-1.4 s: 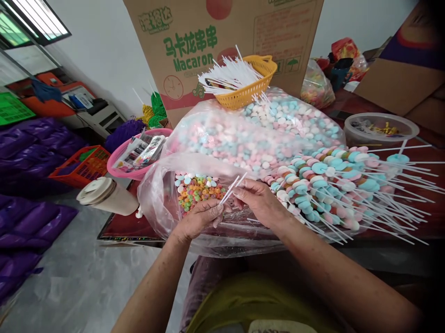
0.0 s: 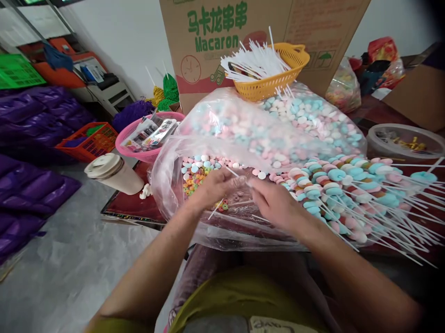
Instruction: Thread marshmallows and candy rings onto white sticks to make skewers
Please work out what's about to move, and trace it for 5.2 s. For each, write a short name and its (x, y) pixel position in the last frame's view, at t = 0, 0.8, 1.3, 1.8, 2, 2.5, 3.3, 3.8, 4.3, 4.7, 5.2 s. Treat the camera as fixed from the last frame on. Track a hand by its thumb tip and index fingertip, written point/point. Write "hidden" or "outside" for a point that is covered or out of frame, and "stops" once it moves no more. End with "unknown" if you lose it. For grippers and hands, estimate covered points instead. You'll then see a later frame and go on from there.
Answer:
white skewer stick: (236, 175) (257, 177) (277, 215) (260, 196) (261, 204) (251, 206) (250, 207) (244, 211) (243, 214) (246, 209) (241, 210)
white skewer stick: (216, 207) hidden hidden hidden hidden hidden (226, 198) stops
white marshmallow: hidden hidden (236, 200) (239, 204) (230, 200) (231, 197) (241, 202) (243, 211) (242, 214) (245, 208) (240, 209)
pink marshmallow: hidden hidden (261, 210) (243, 203) (232, 198) (234, 195) (244, 202) (248, 213) (246, 216) (250, 211) (245, 212)
left hand: (245, 178)/(244, 178) (240, 185)/(240, 180) (240, 201)/(233, 193) (249, 211)/(242, 194) (240, 203)/(232, 191) (235, 203)/(231, 188) (246, 212)/(250, 203) (219, 196)/(221, 194) (227, 202)/(224, 198) (230, 201)/(233, 198) (220, 198)/(218, 193)
right hand: (252, 189)/(249, 197) (248, 180)/(249, 191) (258, 206)/(253, 199) (248, 200)/(244, 197) (266, 217)/(252, 200) (266, 225)/(254, 204) (261, 220)/(258, 221) (252, 219)/(253, 225) (255, 225)/(252, 225) (252, 217)/(251, 223) (250, 221)/(250, 227)

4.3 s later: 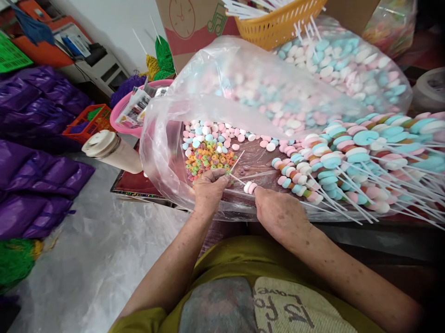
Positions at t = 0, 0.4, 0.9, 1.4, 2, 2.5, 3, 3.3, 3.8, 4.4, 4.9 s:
white skewer stick: (249, 187) (252, 182) (247, 183) (247, 185) (236, 166) (238, 137) (256, 146) (254, 151) (254, 183) (247, 184) (248, 177)
white marshmallow: (248, 187) (251, 181) (245, 182) (246, 185) (236, 167) (244, 157) (256, 143) (254, 148) (253, 183) (246, 184) (248, 177)
pink marshmallow: (252, 189) (256, 184) (250, 185) (251, 187) (240, 168) (246, 160) (256, 149) (254, 154) (258, 185) (251, 186) (252, 180)
pair of pink marshmallows: hidden hidden hidden hidden hidden hidden (240, 157) (237, 160) (230, 161) (233, 168) (239, 167)
left hand: (231, 175)/(228, 171) (234, 174)/(237, 170) (223, 170)/(221, 166) (231, 173)/(231, 159) (234, 154)/(234, 156) (227, 145)/(230, 145) (240, 160)/(242, 150) (244, 168)/(239, 156) (235, 166)/(231, 159) (233, 176)/(235, 164) (227, 165)/(228, 157)
right hand: (262, 197)/(259, 198) (259, 190)/(258, 196) (256, 193)/(256, 200) (258, 196)/(256, 201) (243, 169)/(241, 177) (236, 147)/(236, 147) (241, 153)/(246, 160) (248, 160)/(249, 171) (265, 196)/(265, 203) (260, 198)/(257, 200) (253, 187)/(256, 202)

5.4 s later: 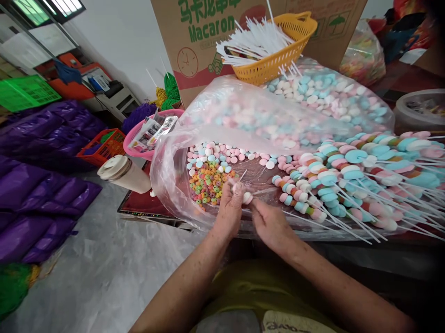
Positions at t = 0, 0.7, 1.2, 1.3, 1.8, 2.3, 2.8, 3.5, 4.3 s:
white skewer stick: (246, 197) (254, 201) (249, 206) (249, 209) (260, 201) (250, 205) (236, 158) (245, 171) (259, 180)
white marshmallow: (247, 197) (255, 202) (250, 208) (249, 210) (261, 202) (250, 206) (248, 193) (245, 170) (259, 181)
pink marshmallow: (250, 199) (259, 204) (254, 209) (254, 212) (264, 205) (255, 208) (252, 195) (247, 174) (262, 185)
pair of pink marshmallows: (238, 189) (245, 195) (238, 200) (239, 203) (252, 192) (241, 199) (240, 184) (240, 159) (252, 168)
left hand: (237, 181)/(239, 182) (227, 185)/(228, 182) (226, 190)/(228, 186) (229, 196)/(232, 193) (232, 180)/(234, 181) (239, 195)/(236, 192) (220, 165)/(222, 162) (235, 188)/(235, 182) (234, 189)/(228, 179)
right hand: (254, 207)/(250, 214) (262, 209)/(268, 221) (263, 218)/(264, 227) (262, 222)/(261, 230) (266, 210)/(273, 226) (261, 216)/(258, 222) (237, 171)/(236, 175) (238, 179)/(243, 183) (250, 197)/(253, 207)

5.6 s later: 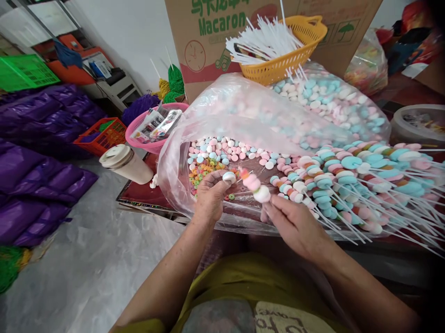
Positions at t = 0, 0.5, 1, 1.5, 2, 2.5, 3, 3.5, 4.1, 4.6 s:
white skewer stick: (260, 191) (251, 199) (253, 200) (249, 199) (248, 201) (246, 206) (244, 207) (240, 199) (236, 203) (347, 172)
white marshmallow: (261, 192) (252, 201) (255, 203) (251, 202) (250, 204) (248, 210) (246, 208) hidden hidden hidden
pink marshmallow: (264, 196) (256, 204) (257, 207) (252, 206) (252, 209) (251, 215) (248, 213) hidden hidden hidden
pair of pink marshmallows: (252, 182) (243, 190) (248, 192) (247, 189) (244, 193) (241, 199) (240, 198) hidden hidden hidden
blue and white marshmallow pair: (229, 177) (227, 170) (236, 175) (240, 174) (237, 177) (231, 182) hidden hidden hidden hidden
left hand: (234, 181)/(228, 174) (230, 175)/(226, 167) (234, 185)/(233, 172) (234, 180)/(236, 177) (235, 162)/(233, 170) (224, 155)/(232, 175) (222, 163)/(232, 179) (226, 167)/(233, 182) (223, 164)/(223, 185) (225, 159)/(225, 161)
right hand: (261, 201)/(265, 217) (257, 210)/(261, 228) (259, 212)/(261, 233) (254, 211)/(255, 233) (253, 215)/(258, 234) (251, 220)/(254, 239) (249, 219)/(249, 237) (243, 207)/(238, 215) (248, 219)/(241, 216) (366, 192)/(357, 190)

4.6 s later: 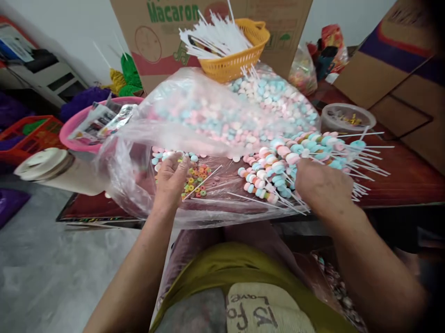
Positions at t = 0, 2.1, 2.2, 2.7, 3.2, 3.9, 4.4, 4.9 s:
white skewer stick: (202, 183) hidden (208, 184) (218, 191) (209, 190) (214, 190) (213, 190) (211, 186)
blue and pink marshmallow pair: hidden (189, 174) (192, 175) (202, 182) (189, 179) (201, 182) (207, 187) (213, 195)
left hand: (187, 157)/(189, 159) (190, 176)/(189, 170) (194, 176)/(193, 168) (207, 189)/(202, 175) (195, 183)/(189, 175) (207, 188)/(202, 178) (210, 190)/(208, 181) (214, 197)/(218, 183)

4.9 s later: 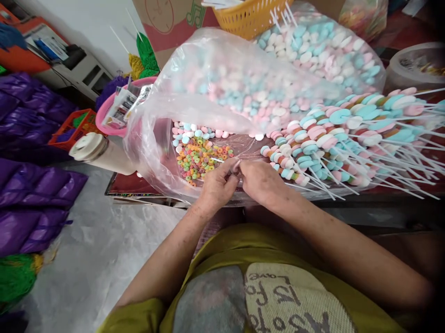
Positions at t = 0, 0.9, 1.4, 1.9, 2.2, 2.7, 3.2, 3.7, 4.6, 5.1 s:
white skewer stick: (233, 165) (244, 187) (250, 177) (248, 175) (247, 164) (262, 166) (265, 161) (242, 143) (250, 149) (255, 154)
blue and pink marshmallow pair: (234, 174) (245, 187) (251, 177) (248, 175) (248, 164) (264, 167) (266, 160) (243, 143) (251, 149) (256, 154)
green candy ring: hidden (227, 178) (245, 176) (242, 174) (242, 164) (259, 163) (261, 157) (238, 138) (246, 144) (251, 148)
pink marshmallow: hidden hidden hidden hidden hidden hidden hidden hidden (240, 154) (228, 154)
left hand: (236, 176)/(240, 162) (227, 180)/(228, 176) (226, 161)/(228, 160) (230, 163)/(230, 161) (239, 161)/(235, 159) (231, 198)/(235, 196) (224, 135)/(227, 138) (239, 161)/(243, 159) (236, 146)/(242, 149) (236, 157)/(231, 150)
right hand: (242, 175)/(238, 174) (255, 195)/(251, 195) (257, 182)/(256, 188) (257, 182)/(255, 185) (257, 175)/(254, 174) (269, 167)/(268, 180) (268, 165)/(266, 179) (243, 144)/(243, 158) unknown

